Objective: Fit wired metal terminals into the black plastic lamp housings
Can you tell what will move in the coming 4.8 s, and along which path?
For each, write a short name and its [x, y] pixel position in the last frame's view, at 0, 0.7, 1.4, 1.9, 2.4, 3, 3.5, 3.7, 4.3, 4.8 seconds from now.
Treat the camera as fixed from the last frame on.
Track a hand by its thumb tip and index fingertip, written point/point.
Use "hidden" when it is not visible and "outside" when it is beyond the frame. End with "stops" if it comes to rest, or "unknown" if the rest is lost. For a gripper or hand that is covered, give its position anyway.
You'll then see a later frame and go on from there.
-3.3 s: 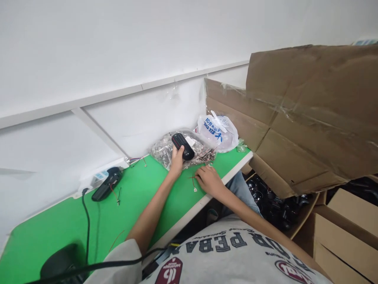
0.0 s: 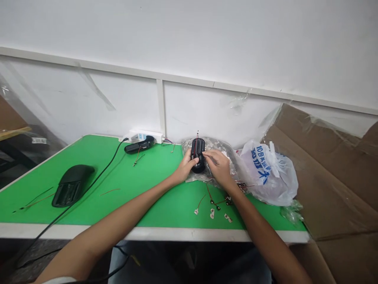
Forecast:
metal terminal with red wire: [209, 157] [203, 146] stops

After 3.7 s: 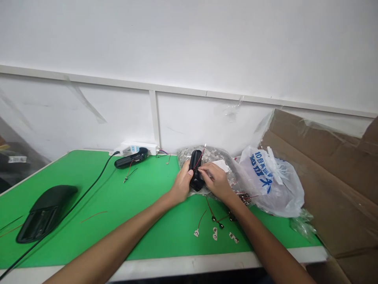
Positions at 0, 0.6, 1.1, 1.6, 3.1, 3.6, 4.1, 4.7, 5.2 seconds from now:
metal terminal with red wire: [201, 155] [199, 154] [199, 154] [200, 157] [198, 161] [198, 162] [198, 162] [198, 163] [198, 165]

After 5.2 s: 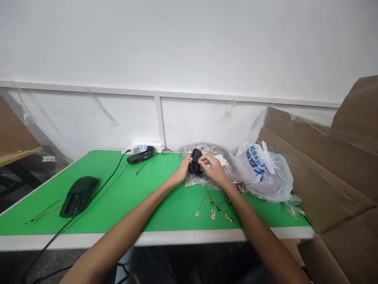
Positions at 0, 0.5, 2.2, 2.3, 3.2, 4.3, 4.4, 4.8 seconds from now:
black plastic lamp housing: [196, 162] [199, 164] [198, 165] [198, 166] [196, 167] [197, 169] [196, 169] [201, 170]
metal terminal with red wire: [198, 159] hidden [199, 160] [199, 159] [199, 167] [200, 170] [199, 170] [199, 165]
left hand: [194, 157]/[195, 161] [197, 155]/[201, 164] [196, 159]/[199, 164] [196, 158]/[198, 163] [201, 162]/[201, 163] [204, 166]/[203, 161] [204, 165]/[203, 162] [206, 171]/[202, 158]
right hand: [200, 162]/[199, 163] [201, 161]/[203, 161] [200, 162]/[199, 162] [201, 162]/[200, 162] [201, 162]/[199, 160] [202, 162]/[200, 160] [202, 161]/[200, 159] [207, 156]/[203, 154]

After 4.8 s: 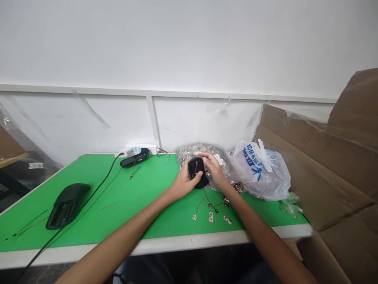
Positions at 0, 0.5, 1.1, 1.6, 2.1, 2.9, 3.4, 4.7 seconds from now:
black plastic lamp housing: [198, 172] [203, 181] [204, 185] [205, 183] [206, 177] [207, 169] stops
metal terminal with red wire: [196, 167] hidden hidden hidden hidden [205, 168] stops
left hand: [202, 173]/[199, 159] [203, 187]/[210, 176] [206, 192]/[210, 178] [205, 190]/[210, 176] [202, 182]/[210, 170] [203, 171]/[204, 171] stops
right hand: [203, 157]/[199, 155] [206, 158]/[190, 168] [208, 165]/[190, 168] [212, 163]/[192, 163] [215, 156]/[198, 159] [222, 157]/[205, 162] [218, 159]/[204, 164] [216, 159]/[203, 164]

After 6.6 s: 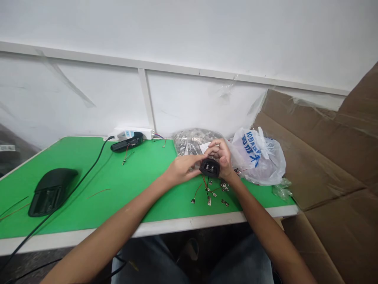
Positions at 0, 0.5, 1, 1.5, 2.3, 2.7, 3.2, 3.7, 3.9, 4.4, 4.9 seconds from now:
black plastic lamp housing: [210, 166] [208, 166] [214, 155] [208, 144] [194, 137] [187, 132] [186, 133] [190, 134] stops
small metal contact plate: [209, 201] [209, 201] [209, 201] [209, 201] [209, 201] [208, 184] [189, 150] [193, 156] [193, 153] stops
left hand: [202, 170]/[206, 159] [201, 170]/[208, 161] [199, 151]/[198, 159] [203, 149]/[200, 158] [195, 148]/[192, 144] [189, 146]/[187, 140] [192, 148]/[187, 142] [195, 151]/[189, 142] [195, 151]/[190, 141] [197, 154]/[190, 142] [197, 155]/[190, 142]
right hand: [223, 158]/[210, 147] [215, 160]/[205, 150] [218, 150]/[217, 139] [220, 139]/[219, 137] [214, 201]/[211, 194] [211, 182]/[206, 182] [191, 147]/[189, 146] [193, 147]/[193, 147] [193, 147]/[193, 148] [193, 149]/[195, 147] [192, 150]/[199, 147]

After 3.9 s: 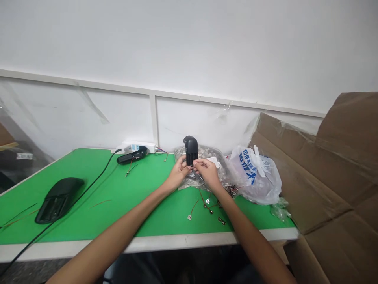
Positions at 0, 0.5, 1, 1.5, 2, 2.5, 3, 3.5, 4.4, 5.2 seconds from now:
black plastic lamp housing: [191, 151] [191, 151] [192, 152] [191, 152] [190, 154] [193, 158] [193, 158] [193, 157] [187, 160] [176, 192]
left hand: [195, 166]/[191, 157] [196, 169]/[191, 157] [197, 170]/[191, 157] [196, 168]/[190, 157] [191, 164]/[189, 159] [190, 164]/[190, 162] [191, 163]/[189, 162] [193, 164]/[191, 162] [175, 147]/[175, 160] [191, 167]/[182, 180]
right hand: [193, 162]/[193, 163] [193, 164]/[195, 162] [192, 165]/[199, 162] [192, 164]/[198, 163] [195, 169]/[195, 164] [193, 171]/[190, 169] [192, 171]/[188, 169] [192, 171]/[187, 169] [211, 162]/[211, 153] [186, 184]/[184, 176]

